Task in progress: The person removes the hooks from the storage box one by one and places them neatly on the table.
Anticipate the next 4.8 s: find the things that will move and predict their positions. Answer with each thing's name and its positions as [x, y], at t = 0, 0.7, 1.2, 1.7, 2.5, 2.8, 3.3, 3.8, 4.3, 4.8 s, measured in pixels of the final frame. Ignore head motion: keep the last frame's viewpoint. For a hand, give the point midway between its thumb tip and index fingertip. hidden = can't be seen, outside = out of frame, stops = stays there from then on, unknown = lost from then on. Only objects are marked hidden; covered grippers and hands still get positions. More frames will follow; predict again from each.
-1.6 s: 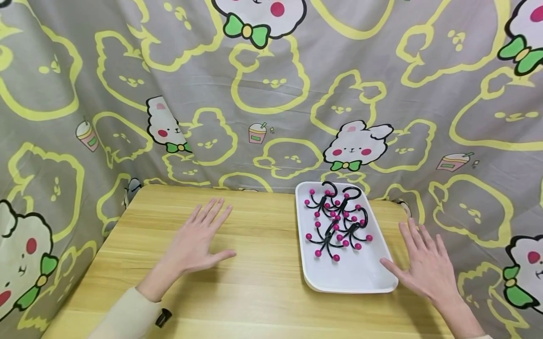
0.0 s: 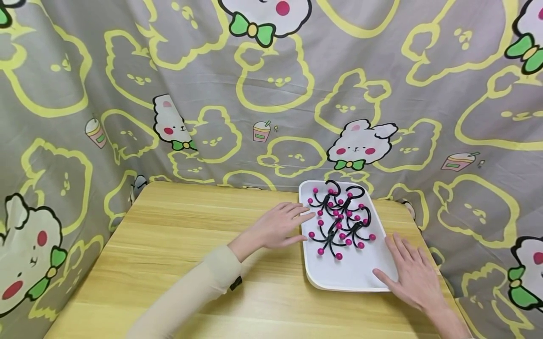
black claw hook with pink ball tips: [330, 236] [330, 236] [330, 236] [330, 236] [330, 237] [331, 237] [330, 237] [330, 235] [329, 230] [319, 219]
left hand: [312, 227] [331, 231] [335, 229] [339, 229] [341, 228] [340, 226] [340, 225] [341, 221] [338, 214] [326, 203]

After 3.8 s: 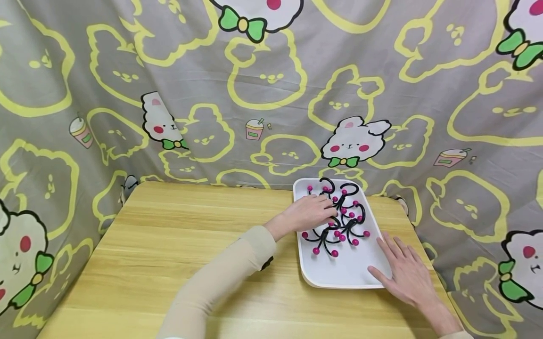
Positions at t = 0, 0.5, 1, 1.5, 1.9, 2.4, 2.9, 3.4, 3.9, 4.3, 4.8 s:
black claw hook with pink ball tips: [325, 234] [323, 228] [314, 218] [293, 216] [273, 213] [248, 208] [232, 204] [220, 203] [212, 202] stops
left hand: [335, 219] [332, 213] [320, 201] [297, 197] [273, 194] [248, 189] [229, 187] [216, 186] [209, 183] stops

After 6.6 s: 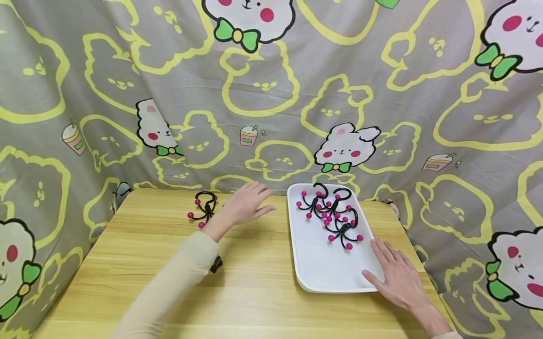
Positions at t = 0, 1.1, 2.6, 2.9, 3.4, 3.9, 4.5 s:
left hand: [276, 201] [331, 215] [359, 219] stops

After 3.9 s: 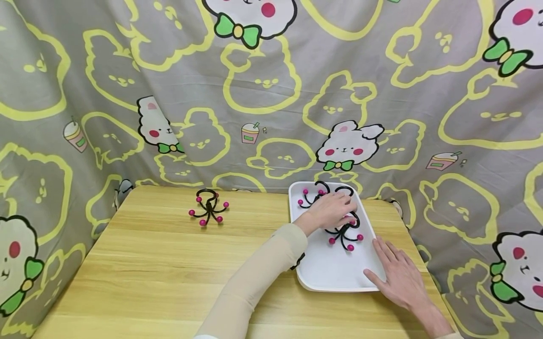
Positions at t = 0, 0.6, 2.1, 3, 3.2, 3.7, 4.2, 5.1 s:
black claw hook with pink ball tips: [344, 231] [343, 232] [339, 237] [334, 232] [332, 231] [323, 227] [308, 223] [275, 216]
left hand: [356, 217] [356, 219] [353, 221] [349, 216] [345, 215] [333, 209] [317, 205] [277, 198]

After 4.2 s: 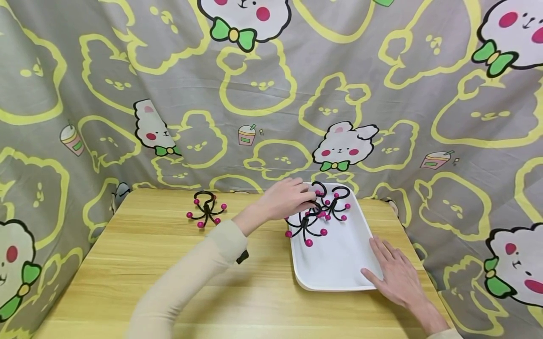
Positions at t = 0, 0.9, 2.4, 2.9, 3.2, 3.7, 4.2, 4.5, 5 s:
black claw hook with pink ball tips: [305, 222] [273, 216] [253, 209] stops
left hand: [314, 205] [274, 198] [254, 194] [254, 194] [254, 195] [256, 191] [269, 188] [279, 189] [301, 189]

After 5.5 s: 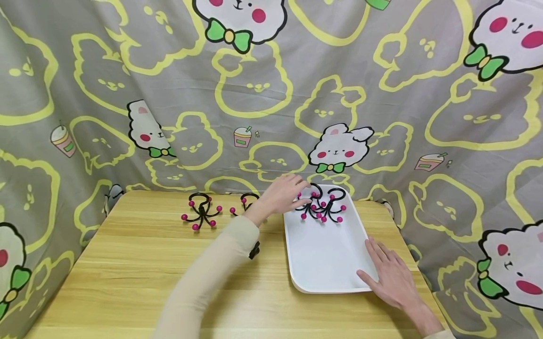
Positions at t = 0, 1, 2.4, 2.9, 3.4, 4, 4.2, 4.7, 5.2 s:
black claw hook with pink ball tips: [310, 202] [310, 202] [309, 204] [307, 205] [305, 205] [304, 208] [306, 210] [309, 214] [311, 219]
left hand: [311, 194] [323, 194] [321, 194] [318, 195] [316, 195] [316, 195] [316, 196] [319, 197] [322, 202]

